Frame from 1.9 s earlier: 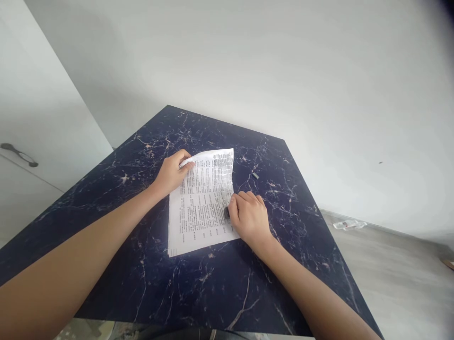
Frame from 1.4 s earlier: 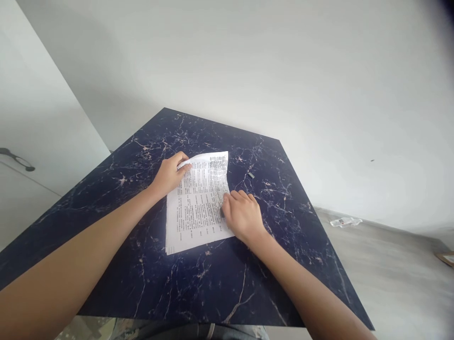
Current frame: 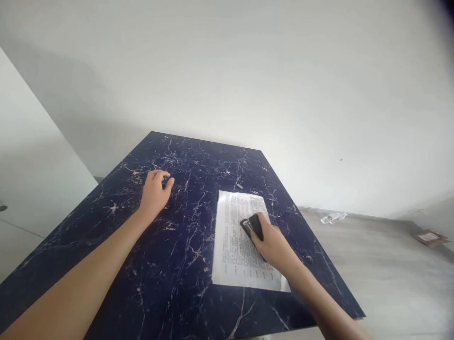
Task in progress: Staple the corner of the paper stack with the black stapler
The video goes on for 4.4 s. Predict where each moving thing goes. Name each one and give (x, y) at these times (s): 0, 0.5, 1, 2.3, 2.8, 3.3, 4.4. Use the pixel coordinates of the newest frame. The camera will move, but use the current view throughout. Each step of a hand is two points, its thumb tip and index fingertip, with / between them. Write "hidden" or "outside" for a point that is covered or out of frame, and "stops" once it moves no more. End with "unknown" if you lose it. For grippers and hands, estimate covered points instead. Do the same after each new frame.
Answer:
printed paper stack: (245, 239) (250, 237) (190, 228) (204, 227) stops
black stapler with orange button: (253, 228) (265, 235) (204, 220) (222, 209) (217, 210) (215, 211) (210, 205)
small strip of staples: (240, 184) (240, 185) hidden (167, 173) stops
left hand: (173, 180)/(172, 176) (161, 175)/(163, 176) (134, 170)/(146, 174) (202, 214)/(206, 207) (201, 216)/(206, 200) (199, 226)/(207, 199) (200, 195)/(204, 198)
right hand: (252, 232)/(251, 224) (239, 197)/(238, 185) (173, 190)/(183, 171) (226, 213)/(222, 207) (223, 211)/(217, 200) (233, 207)/(220, 197) (220, 218)/(203, 216)

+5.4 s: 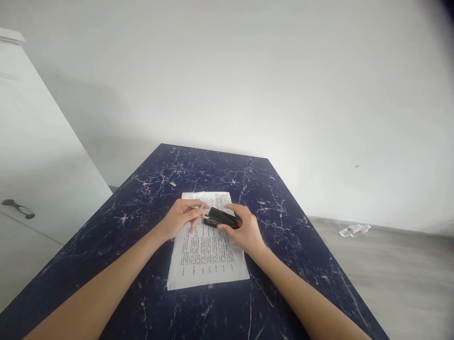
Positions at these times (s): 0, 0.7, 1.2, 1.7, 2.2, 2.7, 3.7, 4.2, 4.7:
small strip of staples: (173, 184) (173, 184) (173, 184) (179, 189) (184, 195) (190, 200) (203, 213) hidden hidden
small strip of staples: hidden (249, 198) (258, 201) (256, 197) (256, 199) stops
left hand: (203, 210)/(209, 213) (185, 195)/(186, 196) (174, 194)/(174, 188) (175, 195)/(177, 196) (176, 196)/(180, 193) (188, 194)/(192, 196) (202, 214)/(205, 212) stops
right hand: (223, 223)/(224, 210) (252, 200)/(252, 201) (262, 197)/(260, 198) (262, 199)/(257, 198) (259, 201)/(254, 201) stops

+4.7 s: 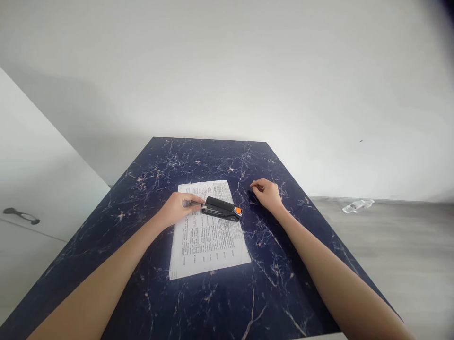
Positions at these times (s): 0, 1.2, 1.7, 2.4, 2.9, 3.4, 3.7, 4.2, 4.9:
printed paper stack: (207, 229) (207, 229) (207, 229) (196, 218) (194, 213) (194, 213) (192, 213) stops
black stapler with orange button: (221, 209) (216, 214) (253, 193) (244, 208) (244, 210) (230, 213) (229, 214) (230, 224) (229, 222)
left hand: (201, 207)/(204, 203) (205, 211)/(212, 209) (187, 197)/(175, 195) (179, 183)/(178, 176) stops
right hand: (256, 188)/(251, 188) (214, 221)/(214, 212) (251, 196)/(249, 188) (243, 213)/(236, 204) (240, 217)/(235, 210) (229, 203)/(229, 216) (229, 203)/(237, 219) (225, 204)/(233, 221) (225, 203)/(234, 221)

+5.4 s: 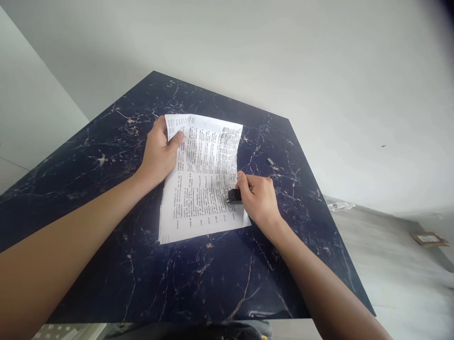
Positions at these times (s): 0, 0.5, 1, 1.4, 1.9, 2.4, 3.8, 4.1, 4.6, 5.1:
printed paper stack: (203, 178) (203, 179) (202, 181) (199, 185) (203, 192) (256, 219) (168, 195) (213, 203) stops
black stapler with orange button: (236, 195) (232, 196) (224, 198) (240, 197) (220, 176) (261, 211) (180, 188) (223, 199) (222, 194) (223, 174)
left hand: (186, 132)/(183, 122) (186, 132)/(185, 123) (189, 133)/(186, 125) (184, 144)/(180, 140) (180, 144)/(167, 137) (172, 133)/(166, 136) (136, 109)/(142, 120) (202, 155)/(201, 164) (201, 161)/(201, 171) (203, 190)/(205, 170)
right hand: (240, 173)/(242, 196) (239, 175)/(241, 192) (232, 181)/(233, 191) (237, 203)/(235, 197) (229, 182)/(226, 174) (268, 218)/(264, 208) (164, 157)/(156, 145) (206, 167)/(198, 155) (228, 204)/(228, 195) (242, 169)/(227, 157)

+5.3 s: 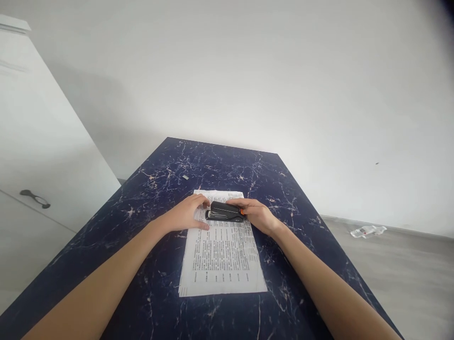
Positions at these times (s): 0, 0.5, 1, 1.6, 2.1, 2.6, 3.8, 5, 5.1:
small strip of staples: (185, 177) (185, 177) (185, 177) (185, 177) (185, 177) (185, 177) (187, 188) hidden hidden
left hand: (209, 229)/(210, 210) (209, 223)/(209, 204) (207, 202)/(209, 197) (208, 205)/(210, 189) (218, 223)/(219, 207) (190, 193)/(190, 182) (185, 189)/(190, 188) (207, 203)/(210, 204) (208, 203)/(212, 204)
right hand: (244, 212)/(228, 203) (228, 219)/(224, 210) (232, 222)/(215, 217) (231, 208)/(233, 193) (227, 224)/(216, 228) (269, 194)/(268, 192) (268, 194)/(264, 192) (239, 205)/(233, 202) (239, 204)/(233, 202)

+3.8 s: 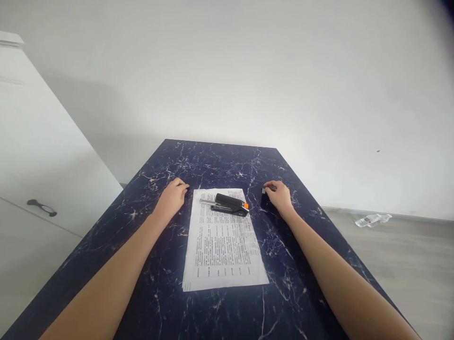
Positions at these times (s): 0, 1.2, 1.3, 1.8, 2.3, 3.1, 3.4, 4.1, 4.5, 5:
printed paper stack: (222, 238) (222, 238) (222, 238) (222, 238) (222, 238) (224, 240) (220, 234) (215, 227) stops
black stapler with orange button: (230, 205) (228, 204) (228, 204) (227, 203) (228, 207) (276, 201) (270, 204) (263, 218) (260, 223) (240, 224)
left hand: (186, 189)/(191, 188) (207, 201)/(211, 202) (208, 201)/(212, 202) (208, 203)/(213, 203) (204, 208)/(208, 206) (212, 204)/(209, 192) (206, 195)/(206, 194) (202, 192)/(200, 190) stops
right hand: (268, 189)/(264, 187) (238, 201)/(233, 199) (238, 201)/(232, 199) (238, 201)/(232, 199) (231, 212)/(229, 202) (276, 204)/(275, 198) (272, 211)/(264, 205) (265, 223)/(257, 219) (259, 230)/(250, 225) (238, 210)/(239, 222)

